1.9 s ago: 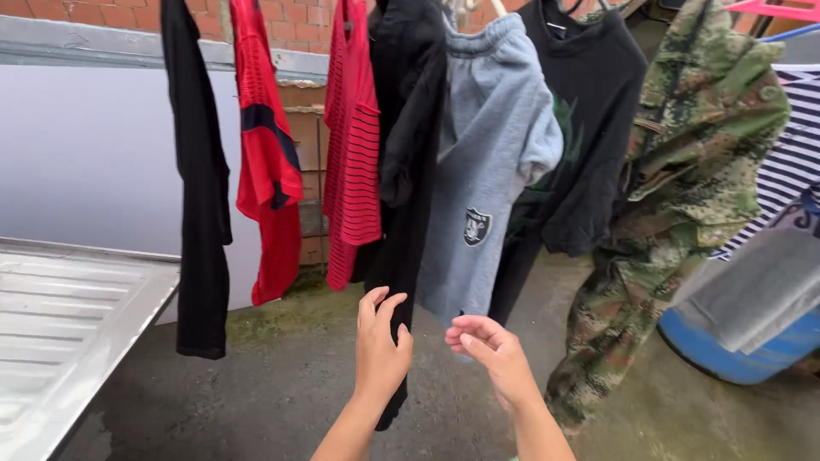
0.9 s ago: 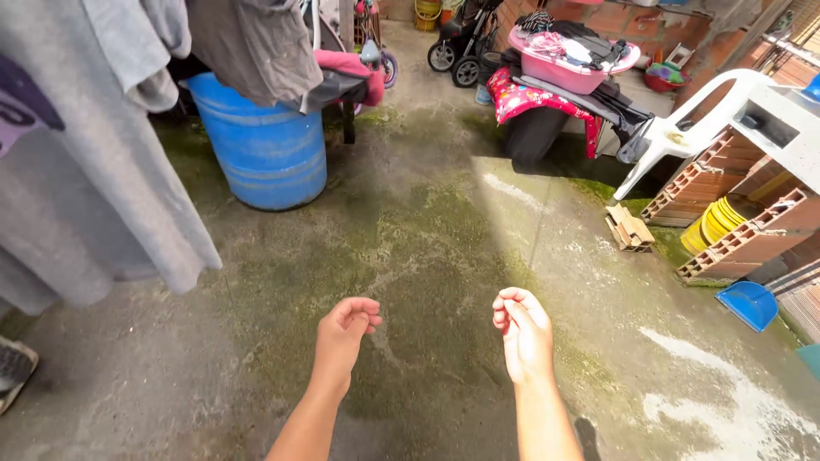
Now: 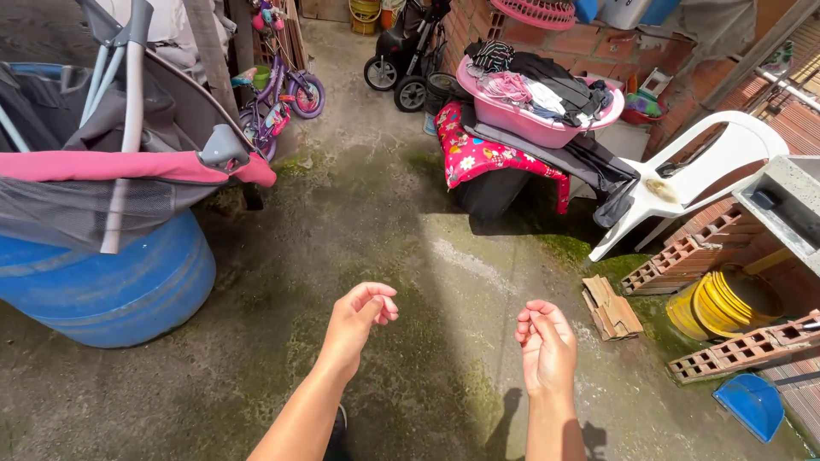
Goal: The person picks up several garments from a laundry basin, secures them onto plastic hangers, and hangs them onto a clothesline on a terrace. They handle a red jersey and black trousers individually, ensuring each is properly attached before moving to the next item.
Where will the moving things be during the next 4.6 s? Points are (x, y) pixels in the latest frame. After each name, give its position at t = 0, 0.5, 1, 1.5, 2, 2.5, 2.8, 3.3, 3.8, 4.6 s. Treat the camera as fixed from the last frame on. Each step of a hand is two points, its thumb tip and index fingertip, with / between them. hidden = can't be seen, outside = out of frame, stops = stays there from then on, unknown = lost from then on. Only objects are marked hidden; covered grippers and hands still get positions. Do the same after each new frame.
left hand: (381, 295)/(393, 295) (406, 110)/(412, 112) (407, 38)/(411, 39) outside outside outside outside outside outside outside/(443, 0)
right hand: (536, 313)/(532, 305) (511, 148)/(510, 144) (481, 46)/(479, 44) (439, 0)/outside outside outside outside outside outside (438, 1)/(441, 5)

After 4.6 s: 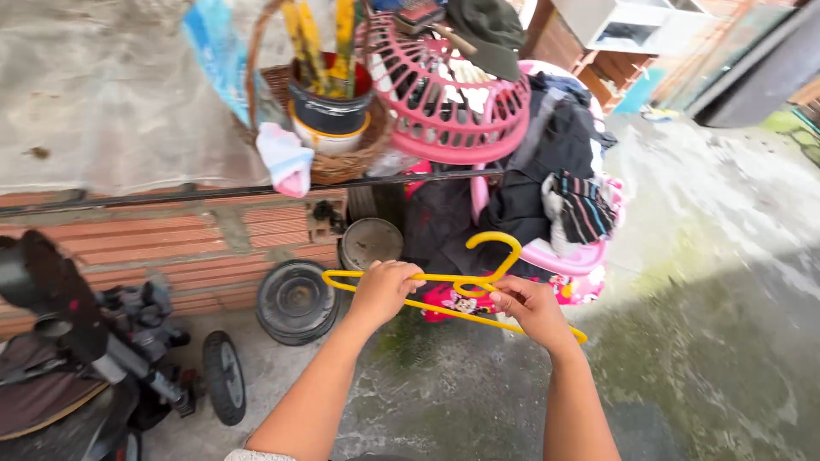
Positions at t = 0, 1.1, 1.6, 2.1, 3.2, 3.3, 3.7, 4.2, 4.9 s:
yellow plastic hanger: (468, 292) (613, 169) (626, 168) (613, 180) (611, 181) (602, 176) (669, 128) (794, 89) (607, 181)
black long-sleeved shirt: (545, 166) (538, 165) (553, 142) (581, 122) (567, 152) (559, 145) (593, 125) (685, 78) (527, 202)
gray printed T-shirt: hidden (512, 152) (512, 152) (512, 152) (512, 152) (506, 159) (506, 162) (531, 152) (531, 152)
left hand: (417, 283)/(416, 279) (507, 205)/(499, 197) (538, 116)/(533, 108) (571, 63)/(569, 38) (582, 189)/(568, 145) (571, 207)/(564, 161) (541, 163)/(527, 146) (614, 180)/(600, 127) (572, 247)/(541, 200)
right hand: (493, 297)/(490, 287) (572, 203)/(594, 189) (589, 198)/(603, 185) (579, 191)/(592, 184) (622, 138)/(605, 136) (613, 140)/(593, 143) (669, 102)/(658, 90) (775, 71)/(765, 58) (603, 210)/(578, 184)

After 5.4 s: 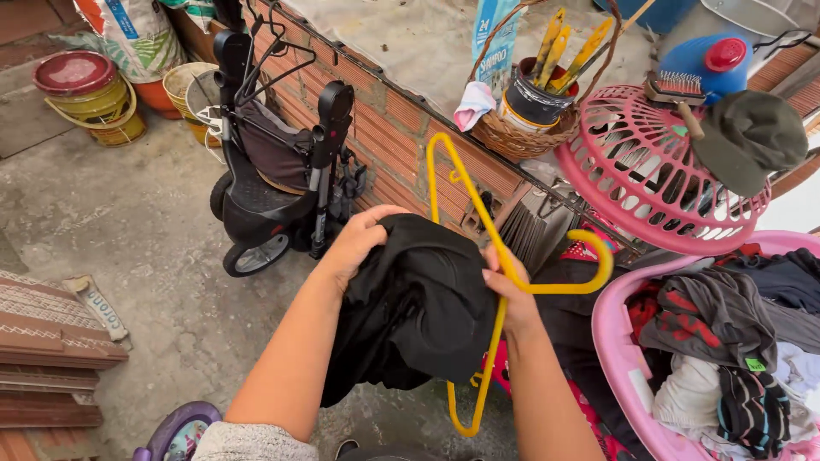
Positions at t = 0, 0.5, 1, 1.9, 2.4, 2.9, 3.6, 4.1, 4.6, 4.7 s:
yellow plastic hanger: (497, 269) (453, 235) (478, 242) (505, 178) (501, 203) (488, 279) (481, 222) (452, 181) (437, 211) (451, 216)
black long-sleeved shirt: (416, 301) (381, 293) (427, 294) (404, 289) (420, 296) (363, 260) (392, 287) (380, 291) (383, 263) (385, 273)
left hand: (387, 242)/(410, 218) (382, 258)/(381, 244) (405, 247)/(417, 222) (384, 261)/(395, 233) (410, 228)/(389, 243) (417, 236)/(411, 249) (414, 240)/(415, 233) (371, 196)/(372, 178) (382, 237)/(391, 216) (392, 237)/(398, 221)
right hand: (485, 270)/(489, 258) (438, 249)/(457, 230) (452, 266)/(470, 232) (468, 256)/(485, 235) (501, 245)/(501, 206) (476, 284)/(474, 272) (492, 241)/(500, 231) (449, 347)/(442, 319) (470, 243)/(481, 226) (448, 260)/(461, 226)

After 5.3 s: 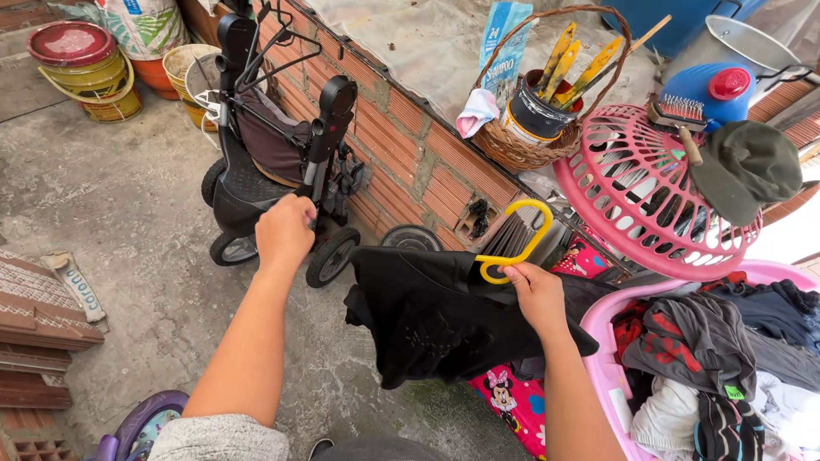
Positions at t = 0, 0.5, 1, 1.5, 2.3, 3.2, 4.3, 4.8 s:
yellow plastic hanger: (502, 260) (554, 247) (535, 237) stops
black long-sleeved shirt: (442, 318) (503, 314) (489, 279) stops
black plastic hanger: (287, 51) (287, 51) (287, 51) (287, 51) (285, 72) (342, 139) outside (776, 460)
left hand: (308, 228)/(316, 221) (438, 276)/(444, 274) (431, 278)/(436, 275) (296, 192)/(300, 178) (239, 97)/(237, 85) (287, 107)/(287, 62) (614, 368)/(636, 335) (639, 342)/(648, 319)
right hand: (506, 269)/(504, 266) (546, 261)/(546, 260) (506, 254)/(517, 235) (338, 173)/(335, 166) (265, 96)/(285, 96) (356, 166)/(357, 169) outside outside

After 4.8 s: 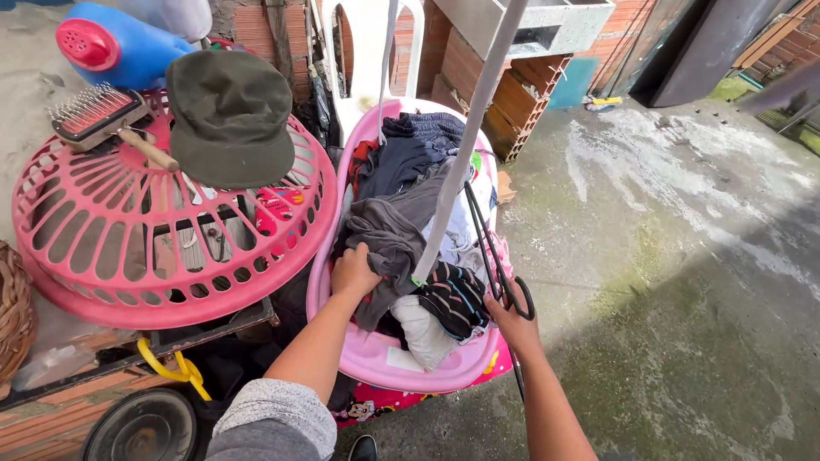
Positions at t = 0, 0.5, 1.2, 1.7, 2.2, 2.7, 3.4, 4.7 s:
black plastic hanger: (497, 275) (496, 250) (419, 362) (204, 429) outside outside outside outside
gray printed T-shirt: (391, 237) (373, 209) outside outside outside outside outside outside
left hand: (378, 276)/(364, 252) (309, 185)/(324, 165) (280, 453)/(276, 408) outside outside outside outside outside
right hand: (488, 297)/(498, 288) (480, 273)/(490, 267) (380, 387)/(360, 330) outside outside outside outside outside

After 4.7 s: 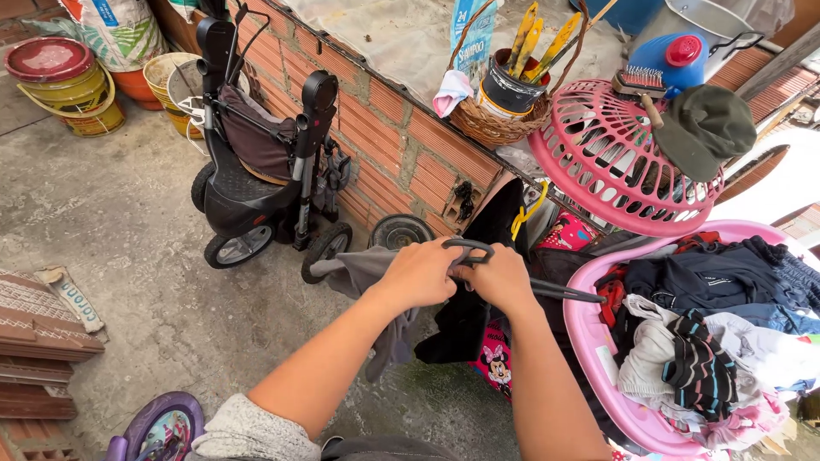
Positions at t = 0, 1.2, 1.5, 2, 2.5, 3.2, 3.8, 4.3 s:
yellow plastic hanger: (525, 214) (525, 214) (525, 214) (525, 214) (525, 214) (507, 213) (574, 273) outside
black long-sleeved shirt: (487, 230) (487, 230) (487, 230) (487, 230) (487, 230) (506, 255) (559, 231) (667, 420)
black plastic hanger: (493, 271) (422, 229) (406, 241) (498, 264) (425, 258) (452, 268) (527, 317) outside
gray printed T-shirt: (384, 301) (396, 285) (428, 316) (419, 317) (414, 319) (440, 294) (483, 322) outside
left hand: (442, 276)/(450, 262) (374, 223)/(389, 206) (357, 206)/(360, 208) (318, 237)/(322, 228) (453, 240)/(452, 246) (475, 244)/(483, 217) (574, 307)/(595, 275) outside
right hand: (454, 270)/(462, 272) (447, 265)/(453, 247) (454, 267)/(450, 252) (531, 278)/(529, 264) (468, 283)/(466, 271) (498, 278)/(507, 274) (562, 391)/(565, 375) outside

